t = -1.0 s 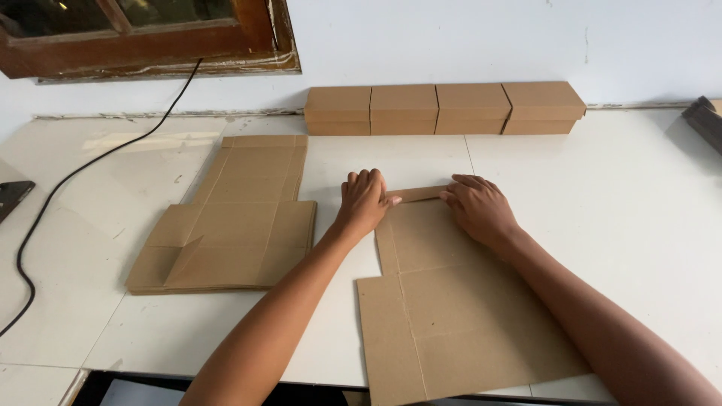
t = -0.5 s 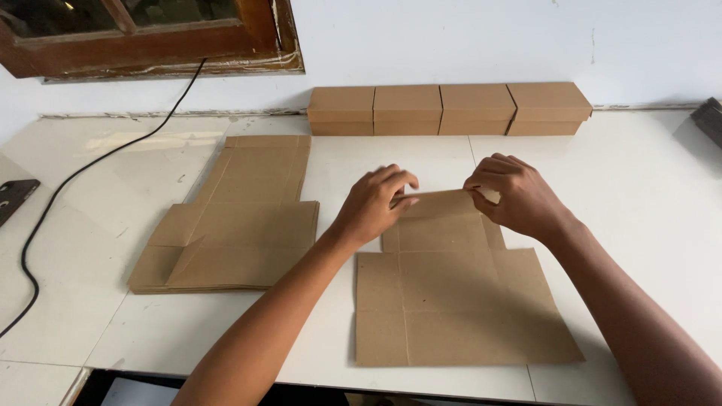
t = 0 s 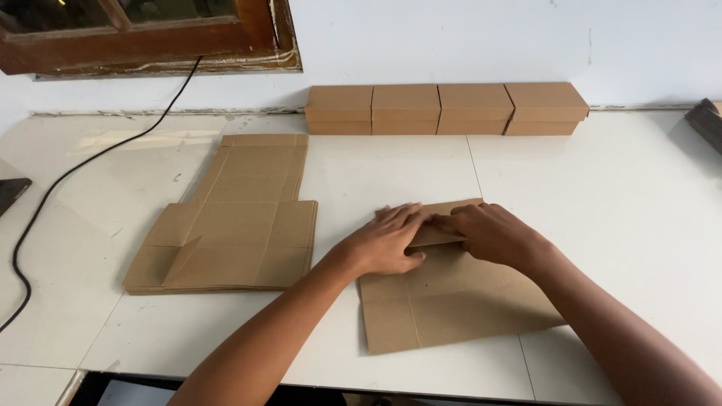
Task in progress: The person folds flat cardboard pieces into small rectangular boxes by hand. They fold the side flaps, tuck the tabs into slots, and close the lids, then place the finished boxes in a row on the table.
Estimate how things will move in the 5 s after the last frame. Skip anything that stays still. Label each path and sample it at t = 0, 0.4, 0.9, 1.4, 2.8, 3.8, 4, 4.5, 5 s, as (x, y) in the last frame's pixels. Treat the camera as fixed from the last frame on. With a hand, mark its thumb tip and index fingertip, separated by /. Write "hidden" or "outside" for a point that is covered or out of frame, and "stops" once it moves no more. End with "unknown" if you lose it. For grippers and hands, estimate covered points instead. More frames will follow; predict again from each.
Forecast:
flat brown cardboard box blank: (453, 277) (452, 275) (453, 279) (451, 277) (454, 269) (447, 272) (448, 272) (445, 268) (439, 271)
left hand: (428, 256)/(429, 215) (434, 233)/(431, 206) (413, 251)/(425, 215) (390, 250)/(400, 217) (432, 240)/(426, 205) (444, 234)/(432, 204) (437, 235)/(425, 199) (415, 236)/(399, 191) (435, 249)/(417, 199)
right hand: (471, 245)/(439, 225) (455, 241)/(438, 228) (422, 241)/(426, 203) (424, 248)/(414, 215) (464, 245)/(468, 188) (453, 251)/(451, 192) (449, 251)/(448, 191) (448, 250)/(447, 193) (434, 258)/(432, 201)

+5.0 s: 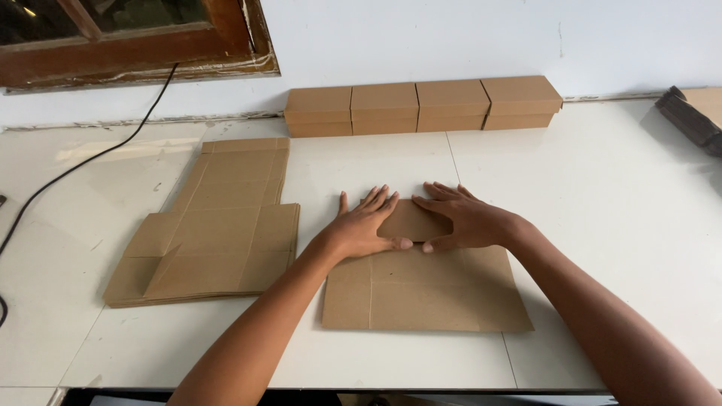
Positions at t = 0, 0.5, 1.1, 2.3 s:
flat brown cardboard box blank: (424, 266) (436, 259) (442, 268) (452, 239)
left hand: (418, 245)/(399, 196) (368, 197)/(379, 159) (375, 177)/(375, 192) (387, 249)/(363, 242)
right hand: (418, 253)/(414, 198) (442, 189)/(446, 183) (449, 173)/(443, 167) (420, 244)/(414, 195)

